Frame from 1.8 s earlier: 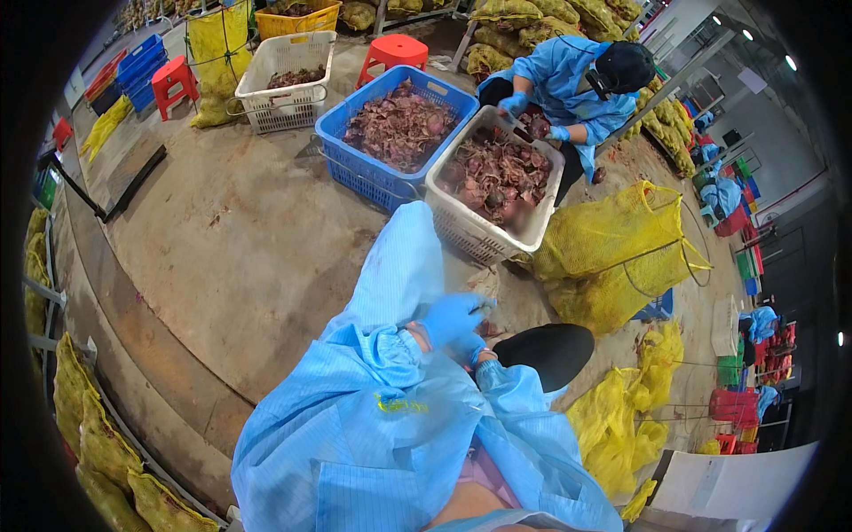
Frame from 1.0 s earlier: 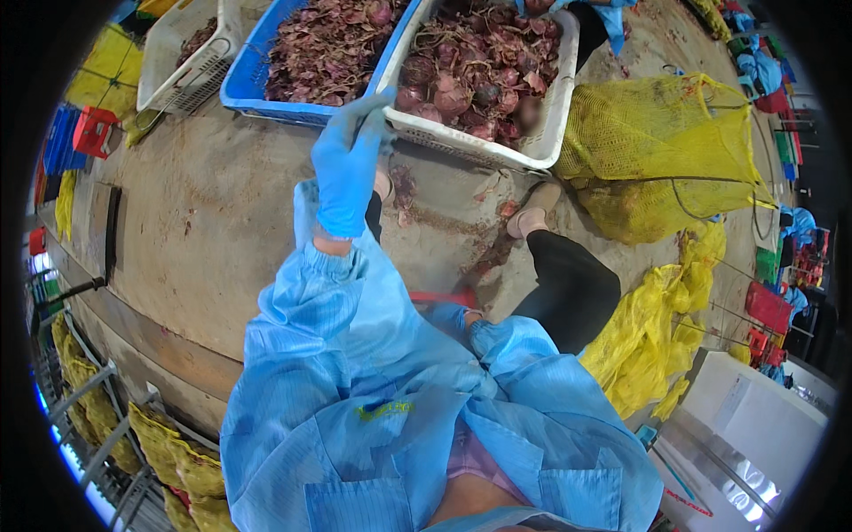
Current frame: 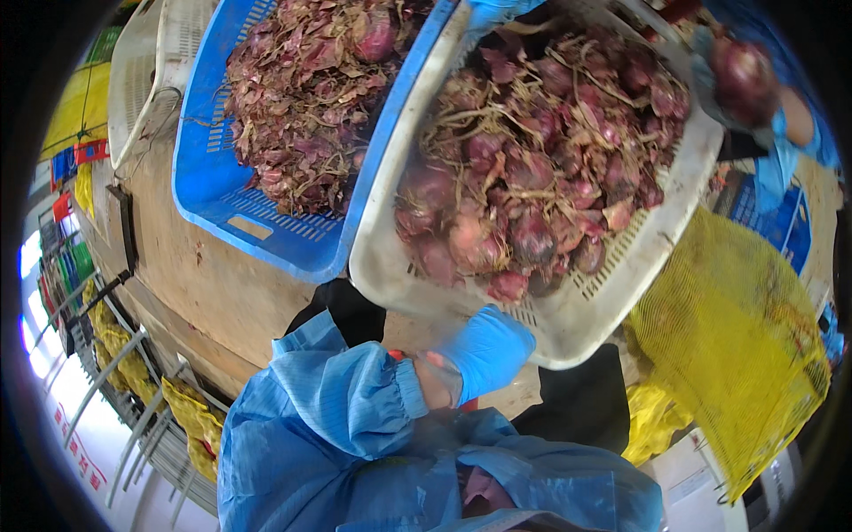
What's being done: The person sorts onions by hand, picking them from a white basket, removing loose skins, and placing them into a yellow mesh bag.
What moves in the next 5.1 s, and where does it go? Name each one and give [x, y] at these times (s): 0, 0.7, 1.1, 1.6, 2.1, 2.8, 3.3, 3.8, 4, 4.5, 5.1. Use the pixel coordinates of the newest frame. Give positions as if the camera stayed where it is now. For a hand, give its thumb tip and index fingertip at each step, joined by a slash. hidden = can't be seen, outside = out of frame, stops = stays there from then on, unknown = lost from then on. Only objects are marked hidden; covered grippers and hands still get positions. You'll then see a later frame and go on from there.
red plastic stool: [433, 379] [440, 373] [445, 369] [463, 377] stops
dark purple onion: [531, 239] [531, 239] [531, 239] [531, 239] [545, 261] [588, 256] [639, 293] [659, 311] [671, 308] [679, 267] [668, 275]
left hand: [514, 348]/[509, 341] [533, 305]/[526, 302] [533, 110]/[587, 95] outside [392, 15]/[504, 16] [546, 146]/[557, 124] [626, 249]/[644, 244] [649, 292]/[663, 243] [659, 288]/[666, 228] [638, 239]/[645, 209] [628, 274]/[645, 259]
right hand: [591, 141]/[598, 143] [547, 183]/[553, 176] [439, 380]/[448, 368] [554, 312]/[572, 284] [543, 264]/[572, 222] [564, 275]/[610, 210] [668, 289]/[668, 234] [691, 307]/[687, 250] [709, 305]/[703, 241] [717, 254]/[691, 219] [711, 258]/[684, 219]

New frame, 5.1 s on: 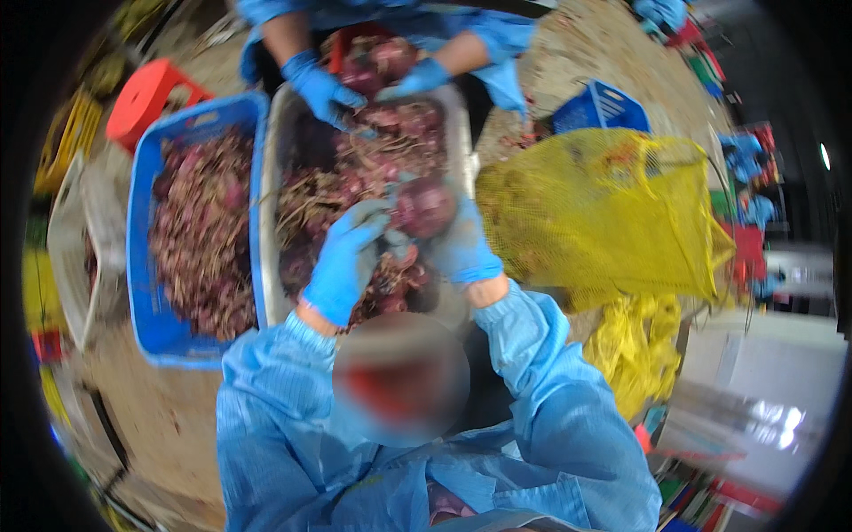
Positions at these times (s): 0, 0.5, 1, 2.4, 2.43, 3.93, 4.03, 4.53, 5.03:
dark purple onion: [425, 207] [416, 222] [430, 223] [400, 206] [399, 206] hidden hidden hidden hidden
left hand: [378, 218]/[394, 208] [371, 220]/[374, 217] [382, 230]/[389, 215] [344, 192]/[360, 187] [343, 192]/[359, 186] [345, 185]/[369, 187] [334, 181]/[359, 181] [262, 168]/[290, 157] [212, 186]/[235, 169]
right hand: [454, 179]/[417, 175] [442, 195]/[409, 197] [470, 194]/[418, 199] [450, 189]/[411, 187] [451, 190]/[413, 187] [621, 183]/[621, 183] [609, 184]/[607, 188] [633, 147]/[637, 138] [436, 205]/[434, 187]

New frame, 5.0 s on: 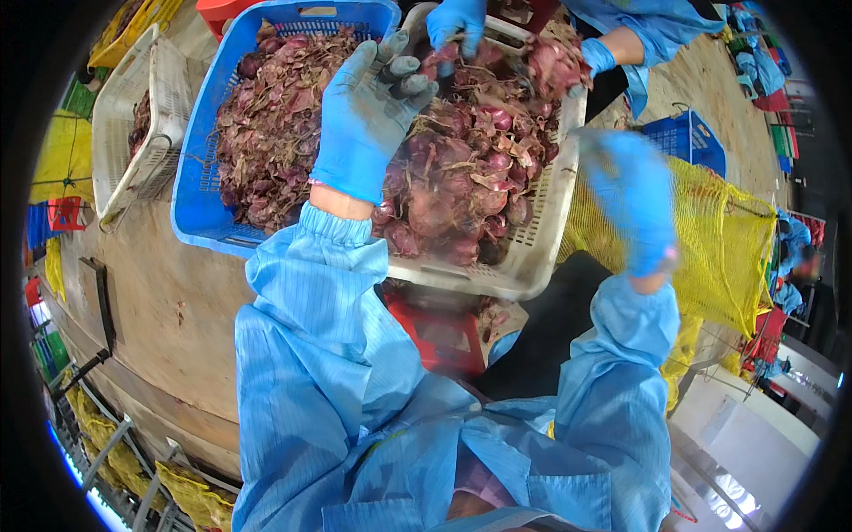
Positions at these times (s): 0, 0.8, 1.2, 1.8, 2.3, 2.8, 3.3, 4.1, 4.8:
small red onion: [495, 168] [464, 149] [403, 131] [418, 169] [470, 185] [531, 176] [529, 192] [235, 114] [245, 130]
left hand: [364, 47]/[398, 41] [271, 49]/[298, 31] [240, 63]/[251, 44] [208, 79]/[210, 64] [235, 47]/[251, 30] [514, 189]/[539, 151] [535, 178]/[554, 166] [233, 115]/[277, 77] [266, 79]/[300, 39]
right hand: [591, 158]/[593, 143] [457, 154]/[475, 136] [397, 143]/[405, 113] [405, 172]/[406, 163] [485, 181]/[429, 171] [525, 182]/[505, 166] [560, 174]/[508, 173] [507, 168]/[512, 164] [482, 147]/[487, 134]

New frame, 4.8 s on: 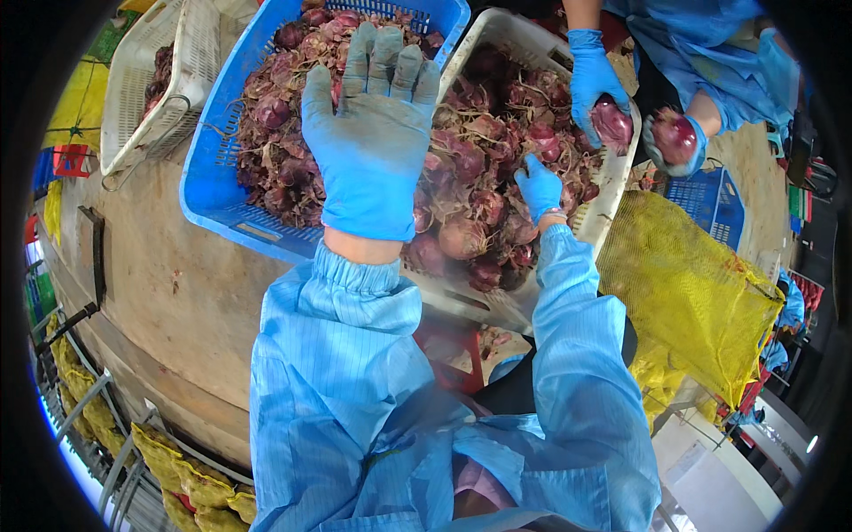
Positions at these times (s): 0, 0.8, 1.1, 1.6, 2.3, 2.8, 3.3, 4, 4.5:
large onion with pale pink skin: [462, 237] [458, 237] [471, 235] [574, 230] [575, 227] [667, 263] hidden hidden hidden
glossy red onion: [425, 253] [425, 253] [425, 253] [425, 253] [425, 253] [425, 253] [425, 253] [425, 253] [433, 230]
left hand: [315, 71]/[365, 30] [262, 70]/[286, 29] [285, 63]/[311, 29] [567, 213]/[553, 184] [569, 209]/[575, 201] [533, 235]/[546, 218] [463, 288]/[471, 274] [468, 230]/[457, 213] [435, 208]/[429, 201]
right hand: [518, 170]/[526, 157] [458, 252]/[450, 222] [467, 247]/[479, 213] [610, 219]/[574, 199] [569, 241]/[599, 193] [702, 291]/[693, 256] [739, 331]/[751, 303] [745, 288]/[753, 270] [742, 278]/[750, 259]

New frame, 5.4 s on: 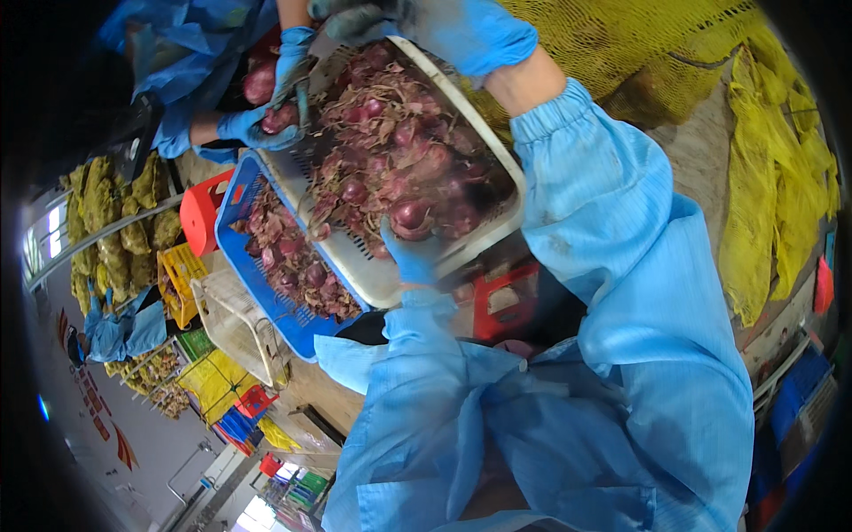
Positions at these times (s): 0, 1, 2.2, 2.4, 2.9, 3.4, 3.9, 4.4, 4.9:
glossy red onion: [411, 218] [367, 254] [359, 237] [363, 224] [367, 108] outside hidden hidden hidden
left hand: [388, 215]/[409, 205] [371, 250]/[388, 231] [372, 254]/[374, 245] [361, 260]/[356, 250] [435, 247]/[403, 227] [429, 242]/[420, 230] [429, 239]/[424, 231] stops
right hand: outside [341, 252]/[328, 247] [324, 208]/[329, 219] [340, 188]/[330, 186] [360, 54]/[341, 72] outside outside outside outside

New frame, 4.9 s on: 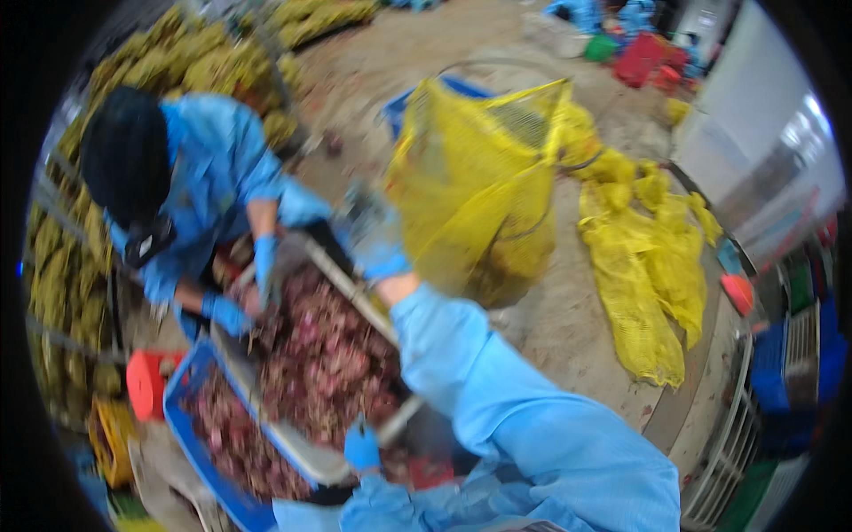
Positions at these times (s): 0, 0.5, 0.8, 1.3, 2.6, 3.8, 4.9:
red onion with loose skin: hidden [355, 433] [350, 414] [334, 406] [317, 410] [318, 406] [356, 252]
left hand: [367, 424]/[362, 417] [339, 432]/[333, 434] [364, 422]/[345, 429] [309, 413]/[326, 396] [335, 411]/[306, 409] [353, 417]/[355, 421] [388, 406]/[384, 414]
right hand: [380, 191]/[356, 187] [408, 178]/[400, 177] [398, 179]/[387, 179] [322, 367]/[300, 351] [310, 406]/[300, 387] [315, 422]/[292, 405] [361, 226]/[347, 229]

